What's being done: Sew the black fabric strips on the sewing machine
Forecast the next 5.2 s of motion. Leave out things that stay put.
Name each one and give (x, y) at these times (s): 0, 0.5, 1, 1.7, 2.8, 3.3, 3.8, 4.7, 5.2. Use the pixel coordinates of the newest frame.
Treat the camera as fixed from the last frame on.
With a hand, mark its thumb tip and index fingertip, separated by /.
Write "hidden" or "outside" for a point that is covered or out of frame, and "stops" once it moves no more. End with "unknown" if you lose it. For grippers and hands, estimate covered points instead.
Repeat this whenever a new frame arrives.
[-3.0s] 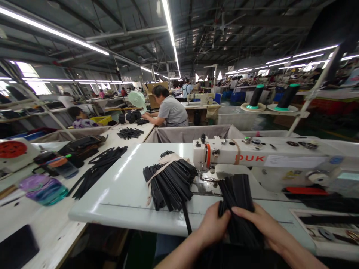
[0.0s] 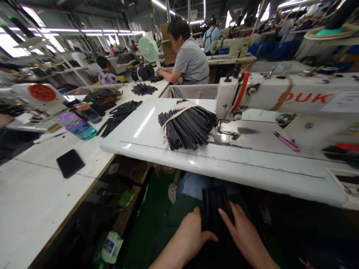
bunch of black fabric strips: (216, 217) (188, 219) (200, 214) (198, 214) (200, 214) (198, 216) (202, 215) (201, 215) (198, 214)
bunch of black fabric strips: hidden (222, 221) (224, 219) (226, 216) (221, 215) (222, 215) (222, 209) (225, 215) (218, 213)
left hand: (213, 239)/(204, 220) (197, 215)/(198, 220) (211, 211)/(216, 223) (208, 209)/(211, 212) (212, 211)/(212, 216) (211, 211)/(210, 211) (217, 216)/(216, 216) (215, 214)/(215, 213) (209, 210)/(206, 210)
right hand: (221, 213)/(221, 205) (238, 225)/(238, 225) unknown

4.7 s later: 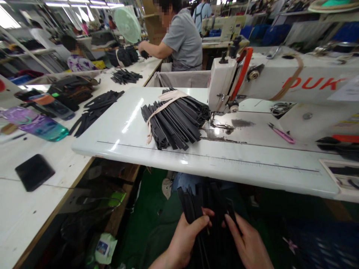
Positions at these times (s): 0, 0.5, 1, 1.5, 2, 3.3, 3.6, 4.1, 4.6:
bunch of black fabric strips: (194, 219) (190, 219) (192, 222) (189, 222) (190, 222) (182, 222) (185, 226) (184, 222) (183, 221)
bunch of black fabric strips: (219, 213) (212, 210) (215, 212) (210, 209) (213, 209) (209, 206) (209, 201) (208, 205) (210, 206)
left hand: (209, 217)/(209, 214) (202, 214)/(199, 212) (206, 227)/(204, 219) (201, 224)/(196, 211) (200, 220)/(197, 211) (192, 212)/(189, 201) (192, 235)/(197, 217) (191, 223)/(194, 216) (193, 225)/(194, 211)
right hand: (225, 220)/(219, 219) (218, 212)/(220, 210) (220, 220)/(218, 222) (216, 211)/(220, 205) (224, 216)/(224, 210) (209, 219)/(205, 213) (204, 211)/(204, 209) (208, 208)/(209, 215) (205, 214)/(209, 219)

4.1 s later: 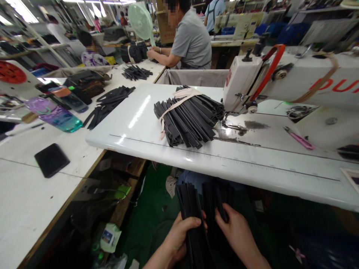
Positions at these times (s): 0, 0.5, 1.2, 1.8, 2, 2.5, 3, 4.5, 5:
bunch of black fabric strips: (192, 220) (192, 220) (195, 217) (195, 218) (196, 219) (195, 221) (195, 220) (102, 213) (56, 216)
bunch of black fabric strips: (216, 205) (218, 207) (220, 207) (224, 208) (226, 208) (219, 206) (224, 207) hidden (216, 207)
left hand: (200, 222)/(202, 216) (203, 224)/(203, 210) (205, 222)/(205, 212) (204, 222)/(206, 208) (205, 226)/(207, 211) (203, 233)/(209, 221) (201, 228)/(205, 216) (96, 197)/(104, 190) unknown
right hand: (216, 209)/(216, 216) (213, 215)/(216, 220) (224, 208)/(225, 207) (232, 210)/(230, 206) (232, 215)/(229, 210) (220, 214)/(217, 222) (228, 207)/(230, 209) unknown

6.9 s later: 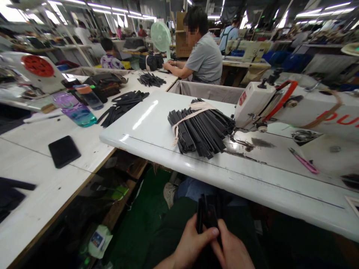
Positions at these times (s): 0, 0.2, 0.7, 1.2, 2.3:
bunch of black fabric strips: (209, 220) (193, 224) (198, 219) (193, 225) (191, 226)
left hand: (216, 227)/(212, 219) (194, 206)/(195, 220) (211, 222)/(206, 218) (210, 234)/(205, 234) (203, 222)/(202, 224)
right hand: (214, 232)/(211, 228) (207, 228)/(208, 233) (213, 236)/(207, 234) (215, 224)/(214, 225) (220, 222)/(220, 221)

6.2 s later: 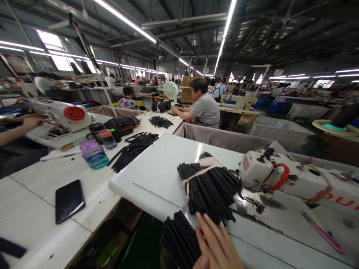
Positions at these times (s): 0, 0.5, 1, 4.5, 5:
bunch of black fabric strips: hidden hidden (195, 235) (200, 227) (97, 240)
right hand: (205, 251)/(194, 230) (240, 219)/(236, 210) (240, 234)/(237, 225) (223, 227)/(202, 202) unknown

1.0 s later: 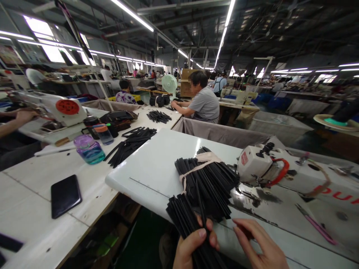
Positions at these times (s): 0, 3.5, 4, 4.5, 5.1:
bunch of black fabric strips: (191, 230) (196, 222) (90, 236) outside outside
left hand: (203, 231)/(201, 223) (198, 227)/(204, 221) (105, 215)/(112, 210) outside (182, 158)/(185, 158)
right hand: (236, 228)/(233, 220) (220, 222)/(199, 197) unknown

